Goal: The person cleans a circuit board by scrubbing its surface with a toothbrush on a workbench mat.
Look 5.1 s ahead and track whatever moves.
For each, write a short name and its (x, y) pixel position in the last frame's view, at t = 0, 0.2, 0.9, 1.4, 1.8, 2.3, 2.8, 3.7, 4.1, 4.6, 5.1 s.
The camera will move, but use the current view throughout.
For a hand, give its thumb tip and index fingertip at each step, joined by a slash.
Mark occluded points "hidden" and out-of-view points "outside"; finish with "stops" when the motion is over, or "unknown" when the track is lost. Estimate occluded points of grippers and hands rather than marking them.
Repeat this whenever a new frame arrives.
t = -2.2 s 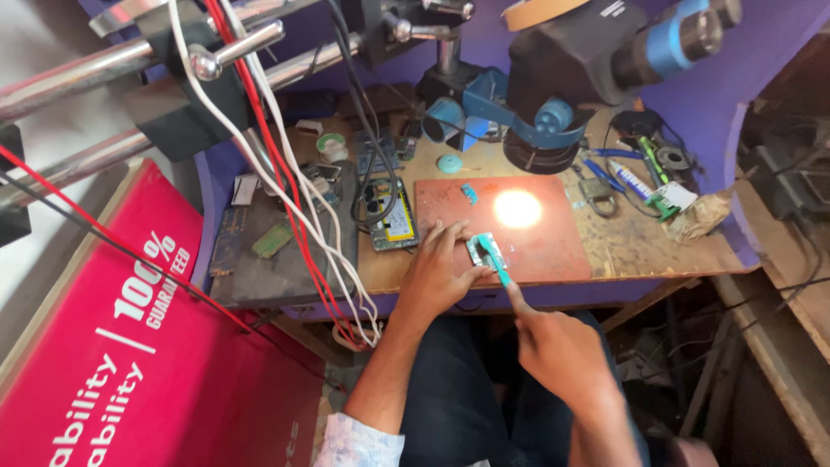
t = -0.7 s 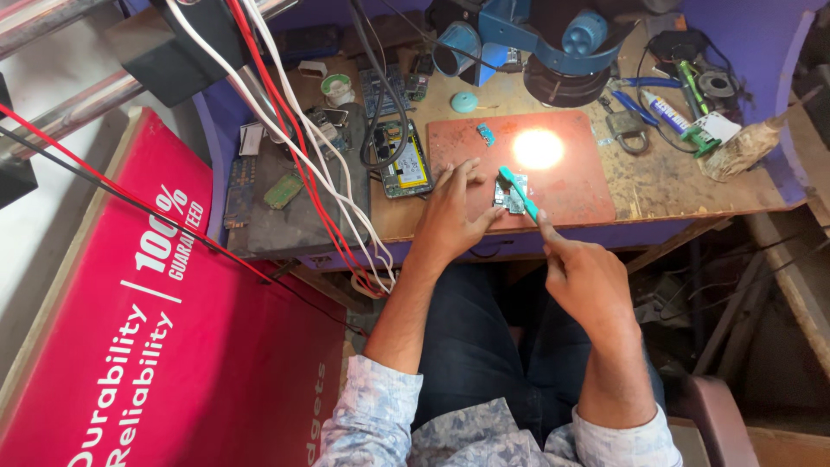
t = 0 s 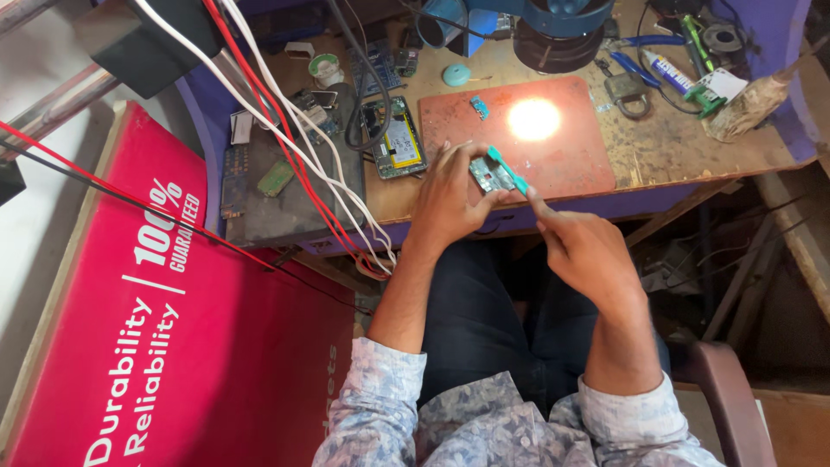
teal toothbrush: (525, 189) (522, 188) (520, 186) (519, 186) (518, 184) (537, 201) (543, 203) (527, 182) (523, 183) stops
left hand: (507, 195)/(481, 151) (503, 186)/(467, 140) (501, 185)/(470, 146) (503, 181)/(471, 142) (505, 180)/(475, 140) (499, 182)/(473, 145) (497, 185)/(472, 150) (492, 189)/(474, 151) (495, 179)/(473, 148) stops
right hand: (544, 228)/(529, 191) (543, 226)/(527, 191) (540, 228)/(522, 193) (537, 225)/(521, 191) (544, 229)/(524, 188) (561, 245)/(543, 206) (570, 243)/(549, 206) (556, 227)/(532, 184) (536, 227)/(526, 186) stops

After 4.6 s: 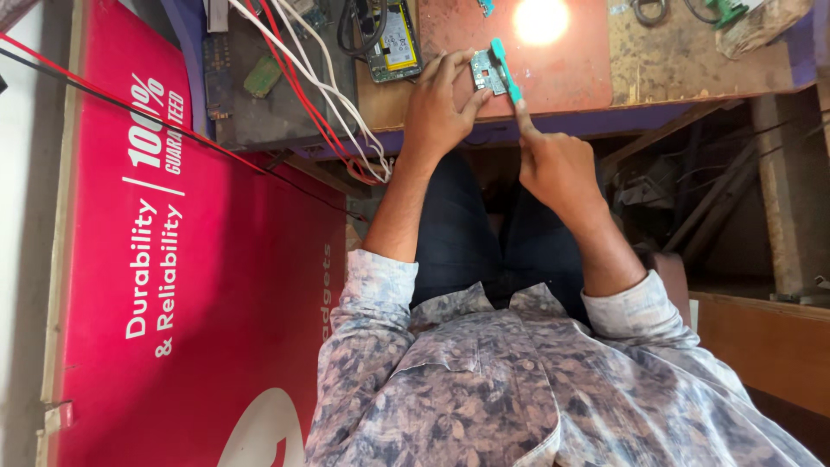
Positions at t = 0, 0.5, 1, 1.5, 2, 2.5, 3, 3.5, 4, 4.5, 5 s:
teal toothbrush: (517, 99) (516, 98) (513, 100) (516, 100) (517, 101) (516, 103) (521, 108) (512, 104) (500, 106) (505, 110) (505, 101)
right hand: (524, 143)/(519, 101) (524, 143)/(520, 102) (523, 150)/(517, 101) (520, 148)/(518, 100) (519, 148)/(517, 99) (520, 151)/(516, 102) (528, 159)/(525, 111) (513, 158)/(514, 101) (500, 156)/(504, 111) (510, 163)/(512, 112) (505, 152)/(506, 106)

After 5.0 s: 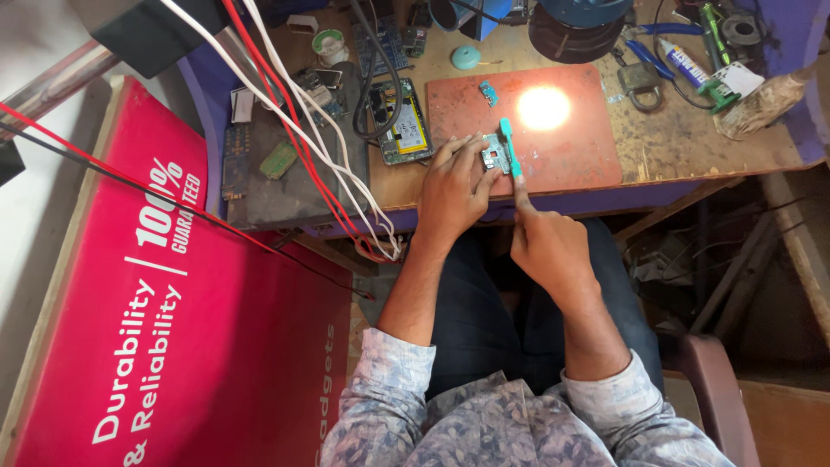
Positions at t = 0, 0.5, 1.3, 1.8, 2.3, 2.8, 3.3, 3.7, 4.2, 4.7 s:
teal toothbrush: (517, 174) (516, 173) (545, 163) (592, 132) (568, 146) (527, 192) (525, 194) (528, 195) (539, 196) (540, 202)
right hand: (520, 222)/(519, 179) (520, 220)/(519, 177) (553, 196)/(547, 165) (586, 175)/(598, 147) (570, 187)/(576, 151) (541, 237)/(531, 197) (540, 239)/(532, 196) (549, 238)/(536, 199) (556, 241)/(544, 204) (556, 253)/(547, 209)

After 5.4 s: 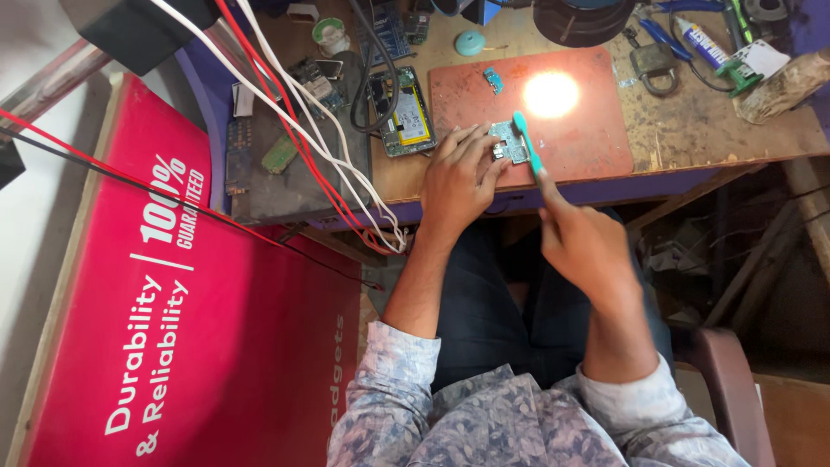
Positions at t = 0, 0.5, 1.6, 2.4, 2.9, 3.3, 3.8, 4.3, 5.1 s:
teal toothbrush: (538, 170) (541, 179) (533, 181) (535, 178) (535, 181) (543, 198) (535, 184) (520, 168) (553, 202)
right hand: (547, 212)/(542, 168) (552, 227)/(546, 182) (528, 200)/(541, 185) (527, 202)/(523, 155) (534, 206)/(519, 162) (543, 217)/(521, 175) (533, 201)/(522, 159) (511, 197)/(510, 149) (549, 217)/(533, 178)

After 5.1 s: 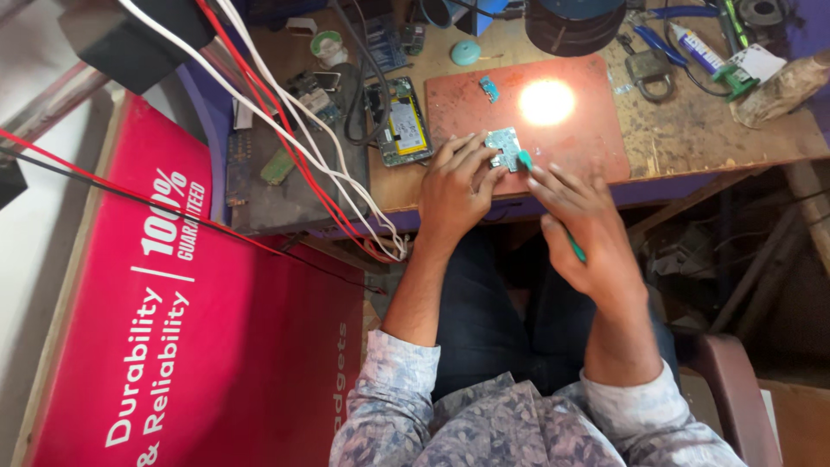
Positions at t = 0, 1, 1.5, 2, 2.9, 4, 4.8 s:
teal toothbrush: (552, 206) (544, 201) (546, 199) (536, 194) (522, 184) (527, 199) (557, 193)
left hand: (501, 169)/(492, 152) (503, 171)/(493, 154) (502, 169)/(493, 151) (502, 167)/(483, 129) stops
right hand: (549, 222)/(531, 183) (538, 226)/(527, 178) (542, 210)/(526, 177) (536, 210)/(518, 170) (521, 202)/(510, 159) (535, 212)/(511, 175) (567, 205)/(550, 187)

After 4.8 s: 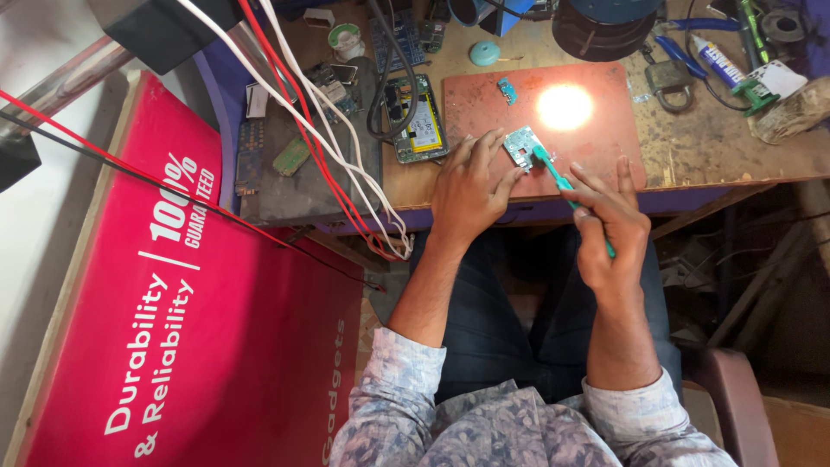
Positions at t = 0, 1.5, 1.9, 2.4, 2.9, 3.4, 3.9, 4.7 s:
teal toothbrush: (573, 198) (550, 180) (552, 175) (564, 182) (553, 178) (558, 183) (575, 189) (575, 193)
left hand: (520, 171)/(500, 131) (523, 172)/(499, 135) (522, 171)/(499, 136) (532, 173)/(499, 129) (525, 173)/(500, 135) (524, 171)/(512, 149) stops
right hand: (584, 211)/(566, 192) (561, 194)/(544, 178) (559, 188)/(545, 171) (574, 188)/(561, 172) (561, 193)/(547, 176) (570, 198)/(553, 179) (593, 200)/(568, 186) (594, 203)/(568, 185)

